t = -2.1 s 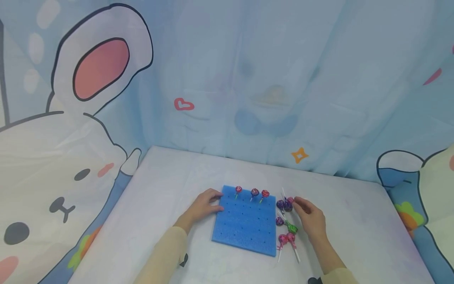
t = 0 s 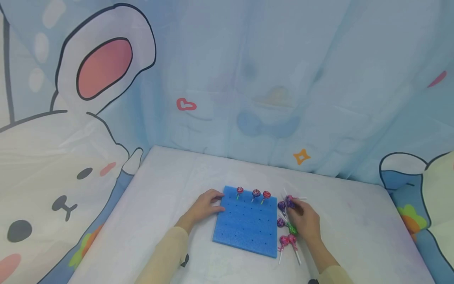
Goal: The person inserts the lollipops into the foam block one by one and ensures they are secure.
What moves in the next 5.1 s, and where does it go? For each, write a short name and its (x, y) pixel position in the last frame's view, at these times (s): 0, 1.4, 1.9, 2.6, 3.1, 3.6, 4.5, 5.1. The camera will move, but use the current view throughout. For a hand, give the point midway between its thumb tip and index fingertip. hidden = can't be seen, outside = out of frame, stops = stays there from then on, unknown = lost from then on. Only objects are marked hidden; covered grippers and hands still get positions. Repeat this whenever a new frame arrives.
purple lollipop: (289, 203) (288, 194) (283, 193) (282, 195) (279, 196) (277, 197) stops
right hand: (301, 201) (302, 192) (297, 190) (294, 193) (292, 193) (290, 193) (288, 192) (294, 191)

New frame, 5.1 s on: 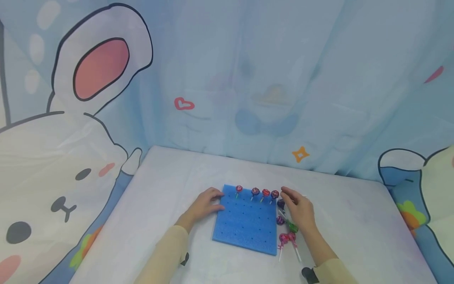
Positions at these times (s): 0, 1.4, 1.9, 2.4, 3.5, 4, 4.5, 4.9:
red lollipop: hidden (288, 197) (288, 197) (287, 196) (288, 178) (271, 178) (249, 185) (236, 191)
right hand: (293, 189) (302, 192) (300, 196) (299, 195) (300, 176) (282, 176) (261, 183) (249, 188)

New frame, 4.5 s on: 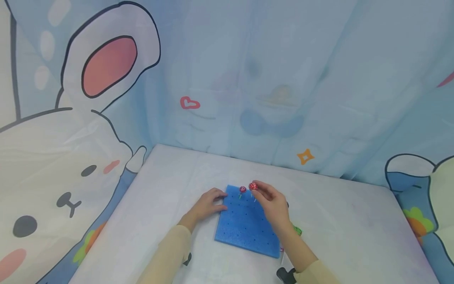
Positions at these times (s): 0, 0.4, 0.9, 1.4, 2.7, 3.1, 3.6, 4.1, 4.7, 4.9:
red lollipop: (253, 186) (240, 192) (236, 195) stops
right hand: (265, 185) (253, 189) (249, 192) (247, 192) (247, 193) (248, 194) (257, 199) (274, 209) (303, 229) (307, 233)

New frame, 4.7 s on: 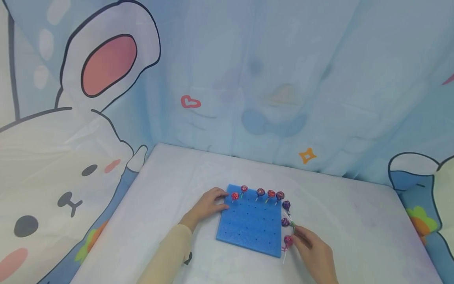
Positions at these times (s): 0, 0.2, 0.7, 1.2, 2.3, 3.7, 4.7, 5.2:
pink lollipop: (296, 239) (296, 239) (296, 238) (296, 237) (296, 230) (261, 200) (253, 197) (251, 199)
right hand: (305, 229) (309, 232) (309, 238) (308, 234) (306, 225) (272, 198) (265, 195) (263, 197)

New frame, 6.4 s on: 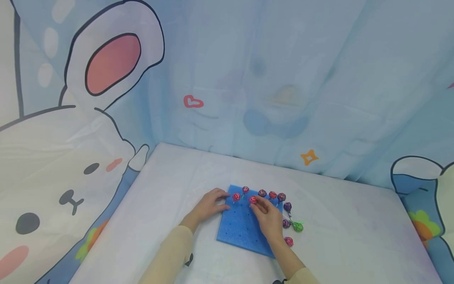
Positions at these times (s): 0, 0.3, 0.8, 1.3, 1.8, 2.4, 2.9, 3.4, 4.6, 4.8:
green lollipop: (298, 226) (298, 226) (298, 226) (298, 226) (298, 226) (298, 226) (298, 226) (298, 226) (301, 215) (301, 214)
right hand: (265, 199) (266, 200) (271, 205) (293, 205) (317, 214) (317, 224) (312, 225) (311, 225) (314, 213) (314, 211)

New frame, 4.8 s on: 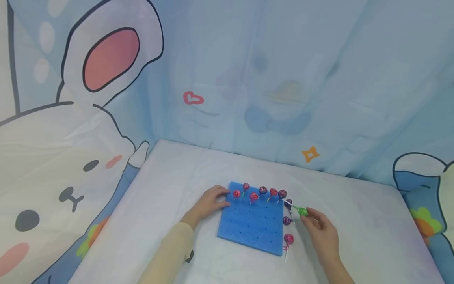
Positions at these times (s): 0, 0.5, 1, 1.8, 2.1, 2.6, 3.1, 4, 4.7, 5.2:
green lollipop: (302, 211) (308, 209) (306, 207) (281, 201) (274, 199) stops
right hand: (315, 209) (320, 205) (318, 202) (294, 198) (289, 195) (286, 197) (285, 200) (288, 200) (305, 209) (306, 226)

